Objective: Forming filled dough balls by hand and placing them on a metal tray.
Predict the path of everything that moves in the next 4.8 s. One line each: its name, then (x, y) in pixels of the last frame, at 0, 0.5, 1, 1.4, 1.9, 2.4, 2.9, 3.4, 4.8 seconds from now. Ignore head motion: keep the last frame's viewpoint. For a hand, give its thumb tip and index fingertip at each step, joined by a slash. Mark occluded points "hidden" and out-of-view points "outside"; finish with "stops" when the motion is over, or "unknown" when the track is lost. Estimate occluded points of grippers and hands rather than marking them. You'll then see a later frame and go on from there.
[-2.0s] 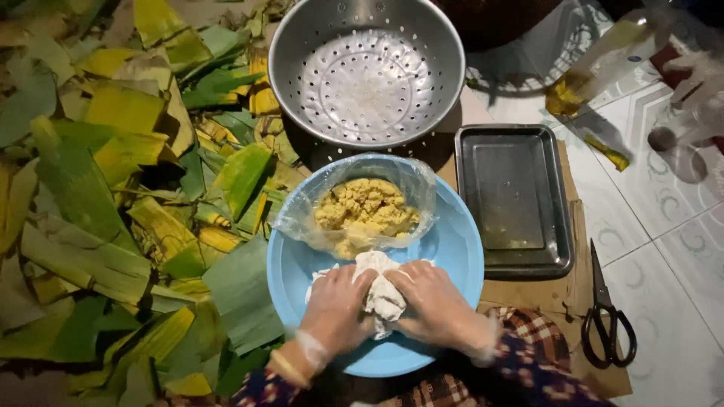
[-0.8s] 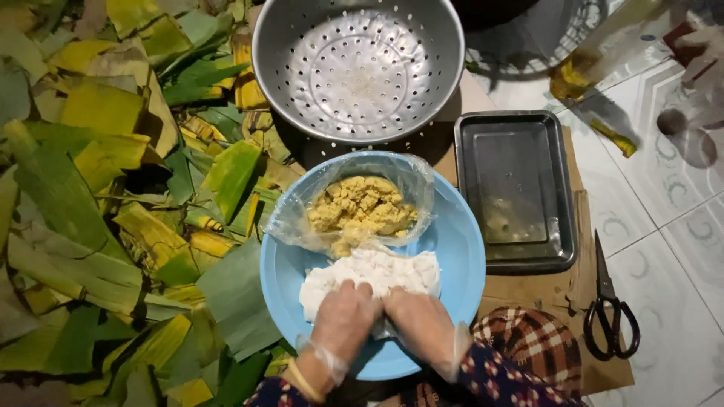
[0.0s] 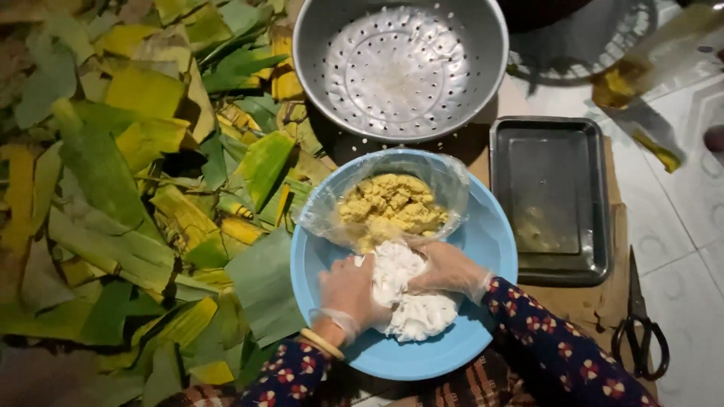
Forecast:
white dough mass: (405, 292) (399, 312) (392, 290) (395, 293) (390, 296) (390, 291) (389, 299) (390, 295) (389, 317)
left hand: (394, 313)/(371, 263) (355, 290)/(375, 244) (376, 295)/(392, 278) (379, 288)/(396, 265) (385, 327)/(392, 290) (368, 280)/(371, 269) (339, 302)/(351, 266) (370, 312)/(347, 292) (373, 267)/(350, 282)
right hand: (403, 291)/(410, 254) (407, 320)/(403, 298) (427, 337)/(405, 275) (433, 302)/(404, 265) (436, 337)/(433, 268) (426, 300)/(408, 292) (440, 333)/(408, 293) (431, 304)/(433, 303) (389, 303)/(404, 283)

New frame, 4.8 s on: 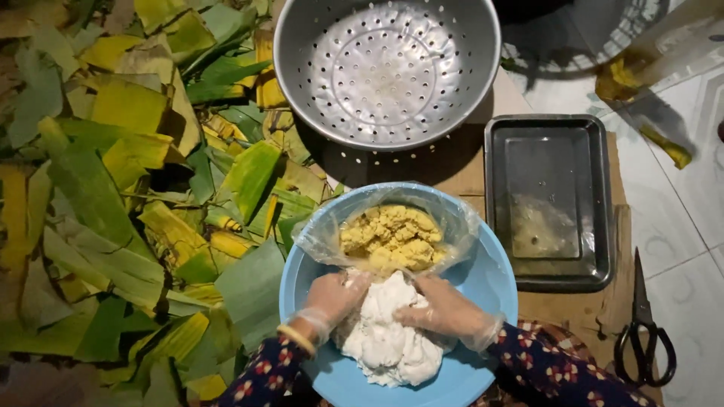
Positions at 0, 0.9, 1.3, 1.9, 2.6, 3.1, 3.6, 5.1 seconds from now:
white dough mass: (390, 328) (382, 292) (388, 297) (396, 303) (391, 287) (387, 297) stops
left hand: (373, 278)/(353, 290) (393, 256)/(349, 250) (392, 279)/(379, 258) (369, 306)/(380, 277) (369, 275)/(373, 270) (370, 252)/(341, 246) (386, 278)/(375, 245) (368, 345)/(377, 328)
right hand: (389, 316)/(406, 293) (386, 290)/(401, 266) (372, 287)/(398, 246) (416, 319)/(415, 279) (405, 297)/(410, 296) (392, 282)/(405, 273) (371, 267)/(397, 238) (418, 333)/(418, 327)

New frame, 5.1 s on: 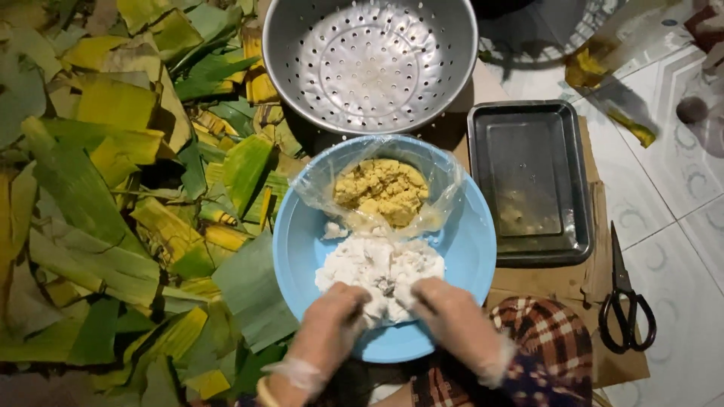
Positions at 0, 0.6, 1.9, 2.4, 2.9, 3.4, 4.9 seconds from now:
white dough mass: (380, 277) (359, 266) (379, 279) (376, 265) (375, 273) (371, 272) (380, 276)
left hand: (363, 322)/(369, 304) (363, 295)/(369, 270) (361, 233)/(341, 229) (384, 277)/(388, 267) (383, 282)/(392, 266) (330, 302)/(336, 276) (355, 240)/(327, 271)
right hand: (409, 307)/(409, 301) (380, 252)/(371, 227) (396, 304)/(400, 295) (393, 283)/(397, 285) (408, 275)/(415, 279) (397, 297)/(401, 273) (395, 296)/(396, 291)

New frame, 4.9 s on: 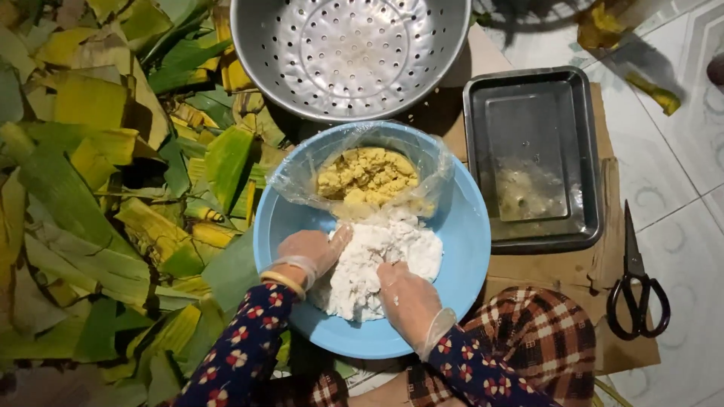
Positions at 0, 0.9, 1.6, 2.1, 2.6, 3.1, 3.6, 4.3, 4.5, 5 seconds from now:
left hand: (346, 229)/(320, 260) (354, 322)/(354, 272) (349, 317)/(351, 276) (365, 272)/(370, 258) (341, 306)/(353, 288) (347, 284)/(351, 272) (343, 324)/(330, 265) (340, 290)/(340, 267) (350, 298)/(339, 265) (368, 297)/(362, 285)
right hand: (388, 287)/(390, 282) (387, 290)/(389, 284) (384, 312)/(372, 265) (385, 267)/(381, 261) (424, 247)/(426, 237) (408, 284)/(413, 276) (413, 330)/(424, 298) (399, 295)/(391, 268) (390, 287)/(379, 273) (379, 296)/(380, 281)

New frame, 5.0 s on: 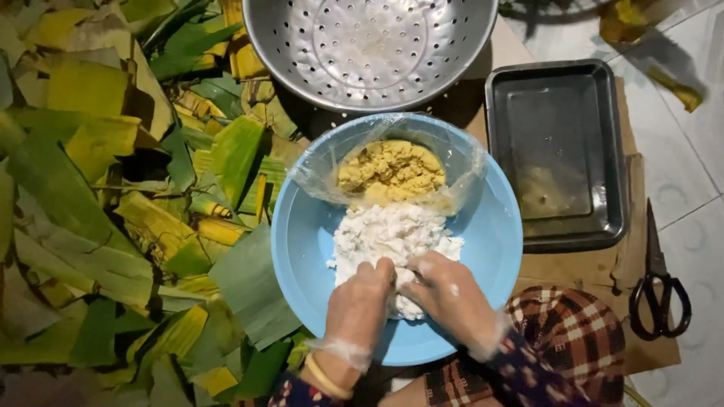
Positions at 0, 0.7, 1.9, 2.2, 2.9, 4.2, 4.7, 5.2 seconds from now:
white dough mass: (394, 251) (391, 259) (397, 275) (400, 277) (394, 266) (408, 295) (400, 287) (402, 288)
plastic bag of yellow filling: (389, 170) (389, 170) (389, 170) (389, 170) (389, 170) (404, 182) stops
left hand: (388, 291)/(383, 278) (364, 214)/(358, 224) (388, 301)/(382, 226) (373, 261)/(392, 241) (403, 324)/(412, 299) (389, 283)/(386, 257) (372, 310)/(383, 267) (378, 321)/(382, 280)
right hand: (402, 290)/(403, 275) (391, 228)/(421, 213) (408, 291)/(406, 228) (413, 265)/(406, 237) (427, 326)/(418, 309) (414, 272)/(406, 263) (421, 307)/(400, 270) (429, 318)/(406, 260)

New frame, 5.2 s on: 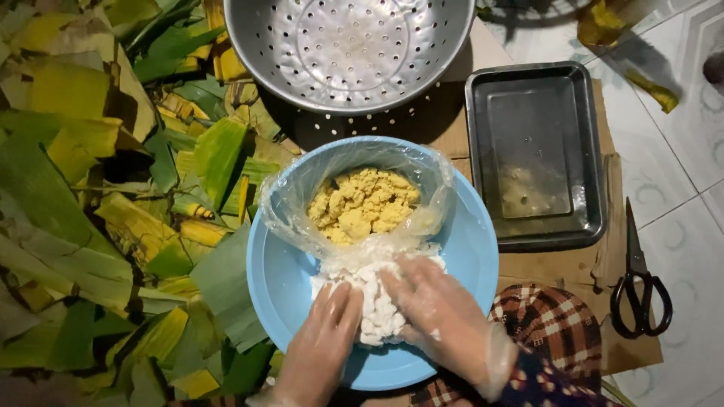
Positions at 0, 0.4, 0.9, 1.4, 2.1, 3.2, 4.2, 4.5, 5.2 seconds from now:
white dough mass: (378, 298) (375, 296) (369, 262) (375, 257) (382, 262) (387, 266) (391, 268) (379, 272) (380, 278)
blue plastic basin: (373, 263) (373, 263) (371, 233) (376, 226) (358, 228) (375, 249) stops
left hand: (355, 332)/(358, 290) (360, 370)/(361, 334) (340, 270)/(348, 267) (366, 306)/(366, 301) (352, 345)/(362, 315) (416, 331)/(396, 332) (307, 268)/(322, 249) (292, 288)/(310, 273) (341, 270)/(366, 244)
right hand: (405, 329)/(380, 270) (381, 320)/(376, 304) (380, 265)/(372, 238) (385, 301)/(384, 294) (389, 286)/(388, 273) (385, 276)/(387, 280) (349, 271)/(354, 255) (363, 294)/(345, 251) (370, 292)/(358, 262)

